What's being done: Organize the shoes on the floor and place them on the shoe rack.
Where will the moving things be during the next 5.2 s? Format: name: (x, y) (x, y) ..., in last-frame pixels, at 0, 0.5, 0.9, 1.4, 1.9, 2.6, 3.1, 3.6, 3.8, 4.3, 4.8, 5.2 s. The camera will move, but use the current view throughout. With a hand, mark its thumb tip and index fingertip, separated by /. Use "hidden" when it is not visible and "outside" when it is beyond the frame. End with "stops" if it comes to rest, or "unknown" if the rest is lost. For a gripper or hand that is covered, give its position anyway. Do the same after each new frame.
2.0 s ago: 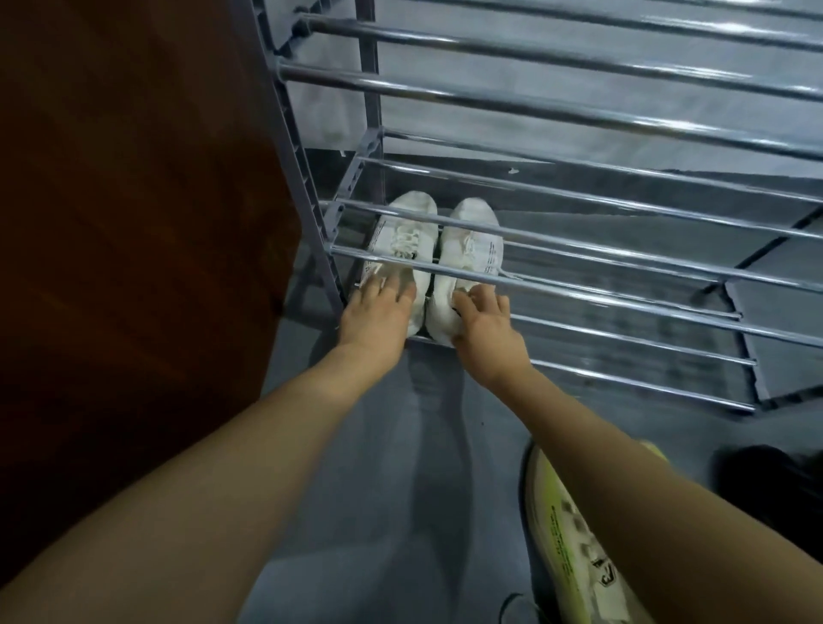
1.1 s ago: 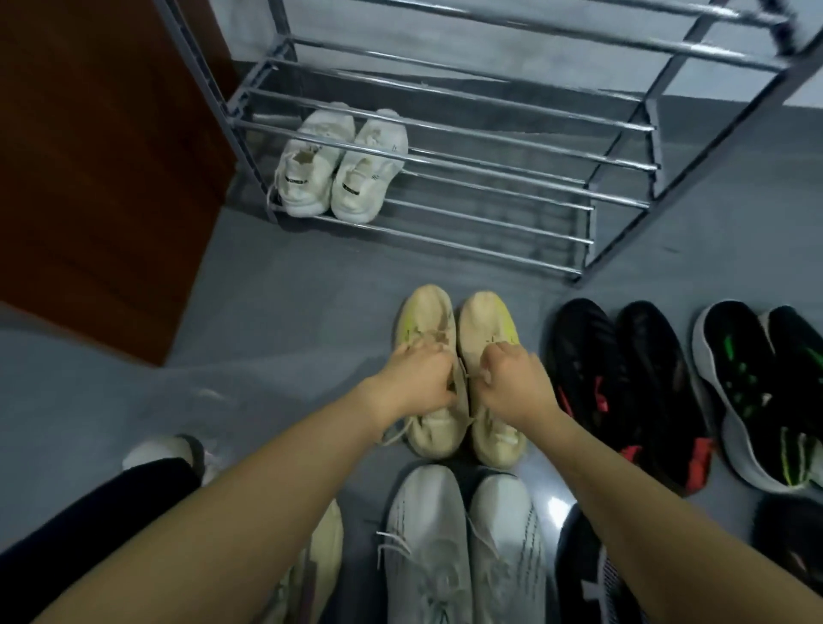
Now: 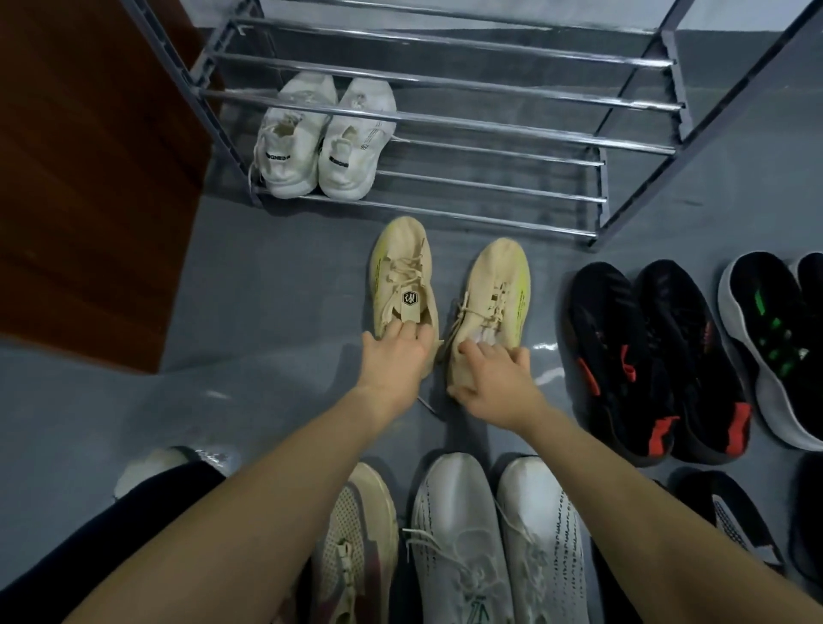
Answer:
tan and yellow sneaker: (404, 293) (420, 294) (427, 231) (417, 168) (419, 152) (422, 145) (419, 149) stops
tan and yellow sneaker: (492, 313) (493, 295) (503, 227) (471, 142) (473, 138) (480, 146) (477, 149) (472, 150) stops
beige mesh sneaker with pink and gray trim: (296, 532) (296, 532) (296, 532) (296, 532) (296, 532) (296, 532) (296, 532) (296, 532) (296, 532) (296, 532) (268, 605) (275, 538)
beige mesh sneaker with pink and gray trim: (355, 553) (355, 553) (355, 553) (355, 553) (355, 553) (355, 553) (355, 553) (355, 553) (355, 553) (355, 553) (370, 570) (368, 486)
left hand: (401, 365)/(421, 330) (430, 365)/(443, 340) (425, 312)/(438, 288) (407, 209)/(425, 187) (422, 189)/(434, 165) (418, 189)/(432, 160) (405, 197)/(425, 162) (409, 222)/(430, 178) (398, 244)/(412, 209) (314, 394)/(311, 370) (287, 491)/(269, 459) (250, 428)/(260, 399)
right hand: (454, 384)/(462, 354) (488, 382)/(485, 353) (492, 319)/(490, 286) (467, 210)/(463, 170) (456, 199)/(460, 165) (463, 201)/(463, 164) (454, 205)/(451, 166) (470, 233)/(468, 215) (465, 250)/(459, 234) (375, 388)/(369, 375) (321, 483)/(313, 482) (331, 405)/(330, 401)

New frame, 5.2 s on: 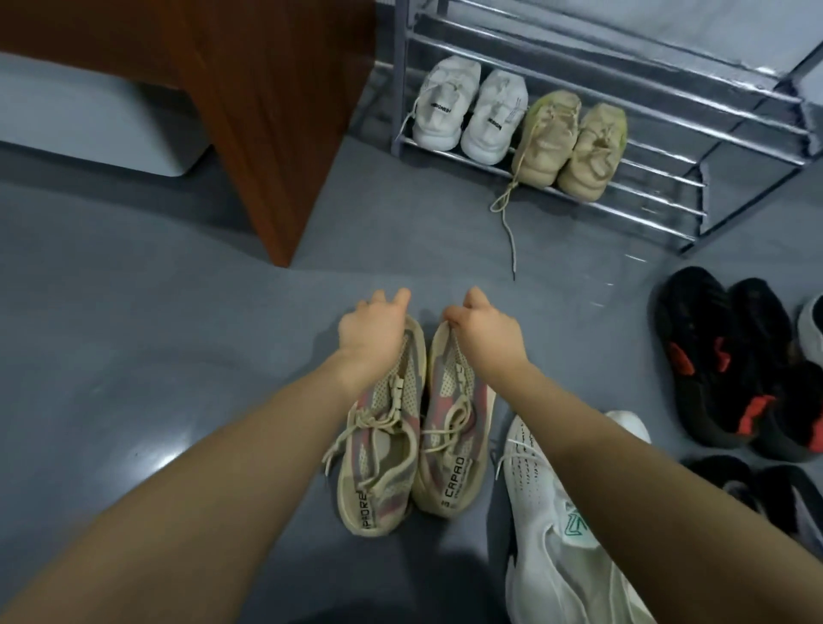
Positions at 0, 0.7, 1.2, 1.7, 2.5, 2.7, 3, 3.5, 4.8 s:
beige mesh sneaker with pink and gray trim: (383, 425) (383, 405) (384, 405) (384, 404) (387, 345) (389, 348) (392, 341) (501, 262) (675, 133)
beige mesh sneaker with pink and gray trim: (455, 414) (456, 398) (454, 398) (462, 360) (458, 354) (458, 354) (460, 354) (561, 288) (729, 145)
left hand: (383, 321)/(395, 299) (413, 399)/(413, 386) (376, 394)/(382, 379) (403, 443)/(383, 432) (373, 396)/(398, 377) (375, 404)/(407, 388) (376, 394)/(409, 377) (470, 315)/(503, 304) (629, 194)/(660, 186)
right hand: (459, 318)/(452, 319) (440, 393)/(460, 400) (441, 420)/(445, 418) (449, 379)/(461, 383) (450, 423)/(444, 404) (445, 430)/(435, 393) (469, 420)/(453, 392) (541, 363)/(537, 328) (705, 214)/(693, 173)

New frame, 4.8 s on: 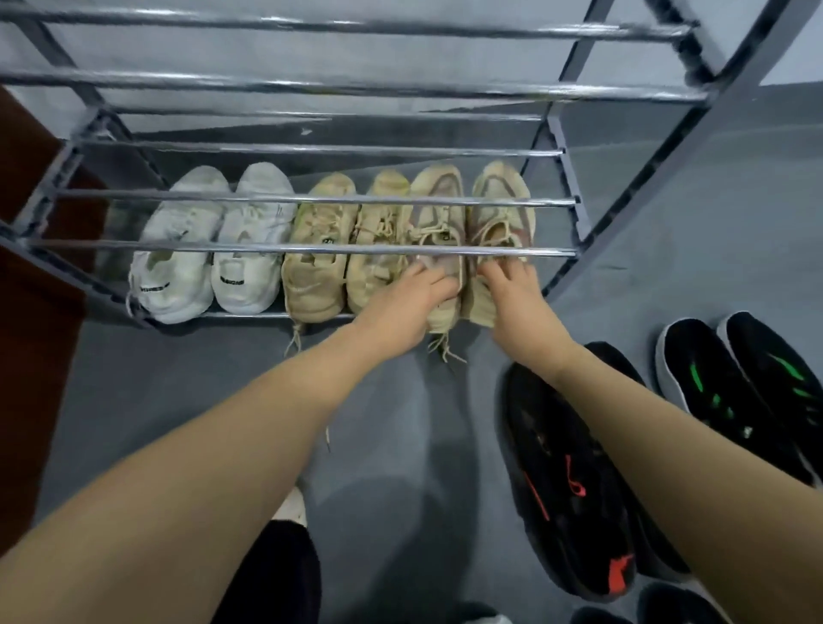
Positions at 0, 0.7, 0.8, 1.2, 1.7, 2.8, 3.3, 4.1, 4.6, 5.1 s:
beige mesh sneaker with pink and gray trim: (432, 244) (439, 240) (440, 241) (440, 243) (436, 237) (418, 229) stops
beige mesh sneaker with pink and gray trim: (498, 241) (500, 239) (501, 240) (503, 248) (498, 247) (474, 229) stops
metal shoe rack: (321, 161) (321, 161) (321, 161) (321, 161) (321, 161) (321, 161) (321, 161) (261, 129) (266, 115) (261, 104)
left hand: (415, 320)/(447, 298) (427, 313)/(447, 268) (424, 321)/(445, 267) (442, 312)/(439, 259) (438, 313)/(430, 261) (441, 281)/(422, 249) (385, 136)/(392, 84) (418, 49)/(382, 59) (515, 17)/(479, 32) (495, 3)/(474, 31)
right hand: (506, 317)/(479, 268) (490, 325)/(489, 269) (493, 325)/(488, 281) (493, 329)/(501, 267) (494, 316)/(491, 268) (481, 263)/(492, 253) (521, 110)/(524, 45) (533, 61)/(550, 29) outside outside

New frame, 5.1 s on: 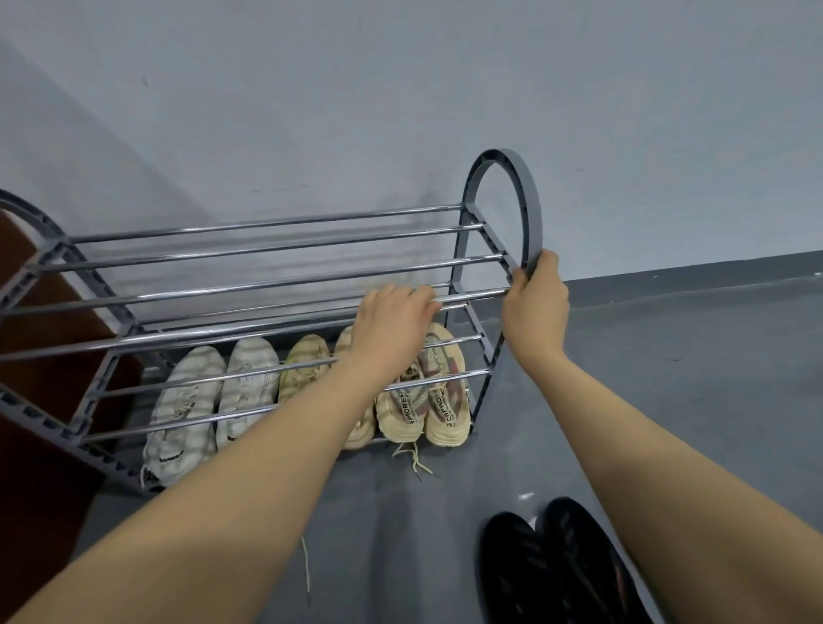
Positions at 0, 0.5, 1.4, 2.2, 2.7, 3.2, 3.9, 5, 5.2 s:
metal shoe rack: (283, 324) (280, 320) (337, 349) stops
left hand: (435, 294)/(426, 299) (433, 300)/(429, 293) outside outside outside outside outside unknown
right hand: (523, 264)/(524, 269) (520, 279)/(528, 275) outside outside outside outside outside unknown

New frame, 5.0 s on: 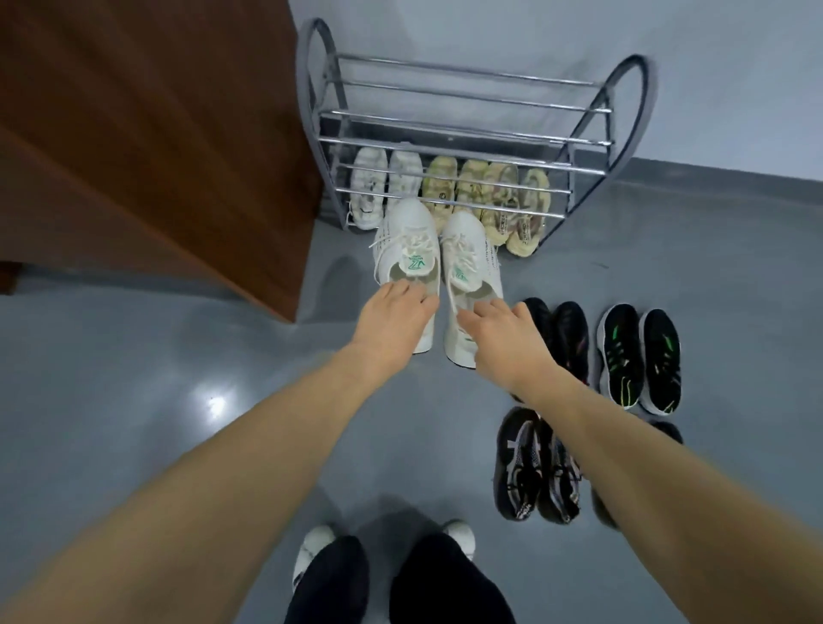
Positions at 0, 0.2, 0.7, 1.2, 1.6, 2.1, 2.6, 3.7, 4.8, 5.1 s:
white knit sneaker with green logo: (410, 268) (391, 223) (366, 163) (358, 140) (358, 135) (361, 126) (359, 130) (360, 138) stops
white knit sneaker with green logo: (471, 283) (454, 244) (410, 179) (396, 142) (395, 133) (399, 138) (397, 139) (397, 147) stops
left hand: (395, 324)/(424, 305) (376, 280)/(404, 256) (353, 204)/(375, 191) (350, 203)/(358, 204) (363, 187)/(369, 189) (362, 175)/(370, 181) (357, 168)/(354, 169) (343, 205)/(353, 181) (534, 328)/(532, 312) (552, 411)/(552, 392)
right hand: (488, 342)/(466, 324) (480, 306)/(465, 292) (427, 221)/(412, 209) (409, 196)/(390, 183) (397, 185)/(387, 178) (410, 199)/(392, 183) (400, 197)/(383, 182) (400, 206)/(397, 190) (597, 346)/(586, 341) (607, 426)/(596, 423)

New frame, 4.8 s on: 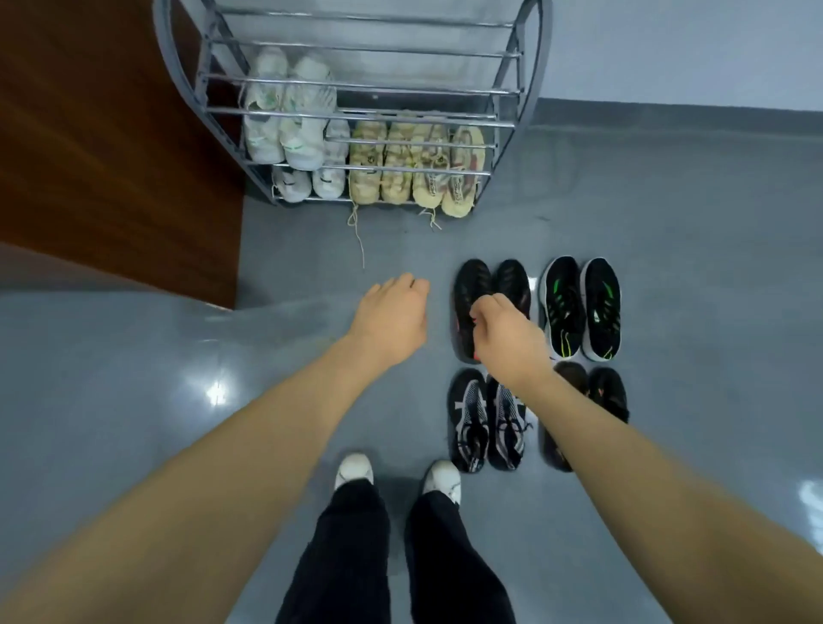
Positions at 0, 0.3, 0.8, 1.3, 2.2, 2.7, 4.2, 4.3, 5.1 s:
black and gray mesh sneaker: (468, 419) (468, 419) (468, 419) (465, 410) (456, 449) (358, 369) (337, 141) (340, 133) (366, 139)
black and gray mesh sneaker: (507, 423) (507, 423) (507, 423) (507, 415) (500, 483) (438, 442) (379, 134) (380, 123) (404, 127)
left hand: (416, 304)/(419, 286) (445, 382)/(450, 362) (491, 454)/(488, 438) (489, 457)/(477, 437) (481, 462)/(472, 442) (348, 452)/(353, 403) (329, 203)/(342, 169) (332, 193)/(347, 166) (349, 180)/(362, 148)
right hand: (484, 314)/(478, 310) (503, 390)/(496, 387) (541, 453)/(534, 446) (512, 461)/(514, 447) (513, 469)/(510, 473) (435, 474)/(438, 432) (384, 184)/(370, 171) (381, 188)/(368, 171) (387, 175)/(405, 149)

